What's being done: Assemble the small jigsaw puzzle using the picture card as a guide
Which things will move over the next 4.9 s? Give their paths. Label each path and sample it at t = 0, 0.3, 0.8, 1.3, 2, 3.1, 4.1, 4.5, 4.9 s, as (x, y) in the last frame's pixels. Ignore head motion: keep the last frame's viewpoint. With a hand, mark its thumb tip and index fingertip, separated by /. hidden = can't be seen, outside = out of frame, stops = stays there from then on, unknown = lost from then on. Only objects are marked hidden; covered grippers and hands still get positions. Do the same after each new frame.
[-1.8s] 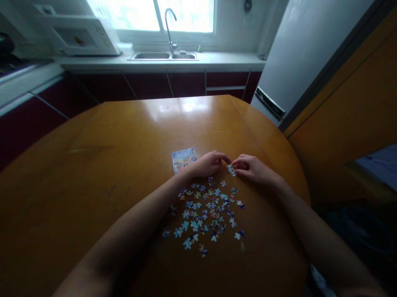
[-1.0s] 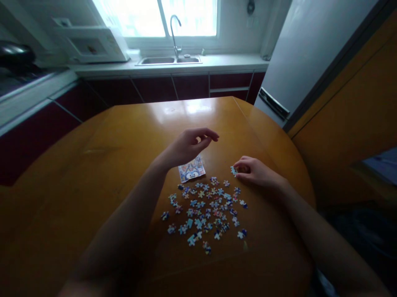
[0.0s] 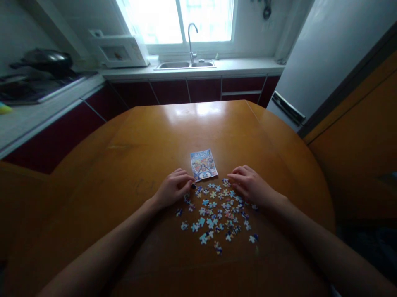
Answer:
left hand: (193, 182)/(196, 183) (199, 189)/(203, 188) (214, 185)/(213, 187) (212, 182)/(214, 186) (212, 185)/(212, 186) (213, 186)/(215, 185) (209, 184)/(210, 186) (208, 184)/(208, 187) (209, 214)/(204, 221)
right hand: (233, 185)/(226, 180) (232, 195)/(229, 196) (246, 175)/(242, 176) (250, 169)/(247, 170) stops

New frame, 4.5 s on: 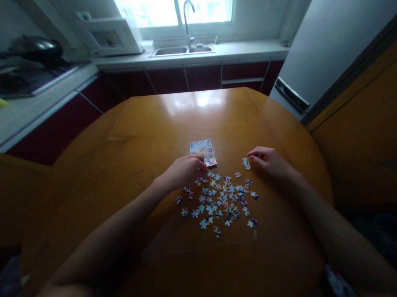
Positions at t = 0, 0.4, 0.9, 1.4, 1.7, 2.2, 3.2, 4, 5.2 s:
light blue jigsaw piece: hidden hidden (213, 199) (222, 178) (237, 161) stops
left hand: (206, 174)/(207, 176) (207, 201)/(203, 208) (210, 205)/(208, 213) (221, 182)/(225, 182) (238, 160)/(240, 161) (241, 161)/(241, 164) (237, 163)/(242, 163) (228, 139)/(237, 140) (213, 154)/(215, 155)

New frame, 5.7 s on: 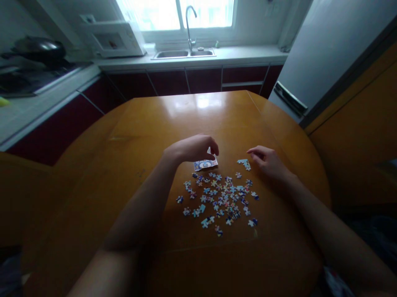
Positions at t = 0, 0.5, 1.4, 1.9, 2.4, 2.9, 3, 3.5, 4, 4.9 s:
pale blue patterned jigsaw piece: (196, 213) (196, 213) (230, 168) (242, 160) (241, 160) hidden hidden hidden hidden (230, 165)
left hand: (214, 159)/(216, 158) (207, 151)/(209, 152) (216, 148)/(220, 149) (247, 162)/(245, 155) (245, 162)/(246, 158) (240, 165)/(240, 168) (240, 165)/(241, 168) (240, 165)/(240, 167) (236, 157)/(235, 160) (225, 159)/(225, 162)
right hand: (252, 156)/(247, 155) (216, 197)/(216, 200) (229, 169)/(228, 167) (246, 156)/(246, 158) (257, 148)/(253, 151) (259, 148)/(254, 153) (255, 151)/(251, 154) (249, 161)/(245, 161) stops

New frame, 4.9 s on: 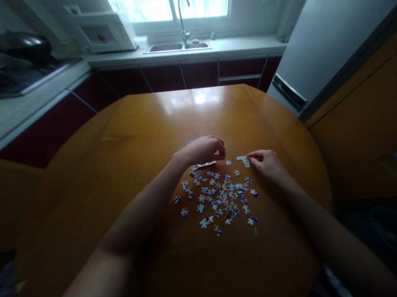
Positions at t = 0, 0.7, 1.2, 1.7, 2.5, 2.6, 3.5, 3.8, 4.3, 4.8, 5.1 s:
light blue edge jigsaw piece: (203, 223) (202, 225) (203, 227) (238, 161) (234, 159) (235, 159) (236, 159) (237, 158) (237, 158) (235, 156) (235, 156)
left hand: (222, 157)/(223, 160) (218, 154)/(220, 158) (218, 154)/(220, 158) (221, 157)/(223, 159) (230, 158)/(233, 159) (229, 158)/(233, 161) (233, 158)/(235, 160) (233, 158)/(234, 160) (233, 158)/(234, 161) (228, 144)/(231, 145) (217, 133)/(220, 134)
right hand: (250, 159)/(245, 158) (206, 231)/(208, 229) (205, 231)/(207, 229) (238, 165)/(235, 153) (236, 160)/(233, 155) (241, 157)/(237, 156) (241, 160)/(237, 161) (241, 160)/(237, 160) (241, 160)/(237, 160) (246, 158)/(239, 156) (242, 159)/(238, 156)

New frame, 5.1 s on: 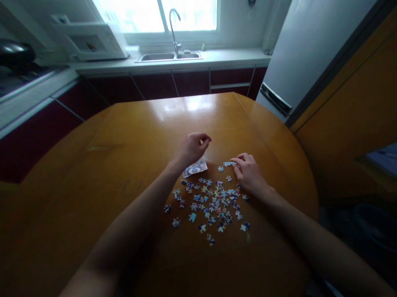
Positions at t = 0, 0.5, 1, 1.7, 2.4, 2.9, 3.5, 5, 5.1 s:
pale blue patterned jigsaw piece: (221, 169) (221, 169) (221, 175) (221, 178) (221, 181) (221, 181) (221, 181) hidden hidden
blue and white jigsaw piece: hidden hidden hidden hidden hidden hidden (211, 181) (228, 161) (226, 162)
left hand: (208, 141)/(212, 141) (205, 135)/(207, 137) (201, 133)/(204, 135) (207, 143)/(209, 144) (198, 179)/(203, 179) (200, 181)/(204, 180) (204, 183)/(206, 182) (232, 164)/(232, 161) (231, 164)/(231, 161)
right hand: (233, 165)/(229, 163) (225, 173)/(225, 163) (224, 177)/(221, 176) (224, 179)/(223, 178) (226, 174)/(226, 177) (226, 178)/(223, 181) (248, 155)/(244, 155) (234, 161)/(236, 157) (238, 157)/(238, 154)

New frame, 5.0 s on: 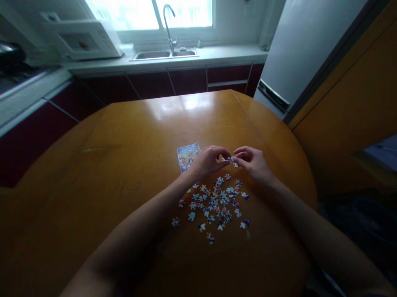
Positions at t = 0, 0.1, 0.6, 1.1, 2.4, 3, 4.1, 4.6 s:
right hand: (232, 159)/(234, 155) (236, 155)/(236, 152) (239, 158)/(236, 158) (237, 159)/(234, 160) (236, 159)/(233, 161) (239, 161)/(232, 161) (239, 162)/(231, 164) (240, 159)/(233, 160)

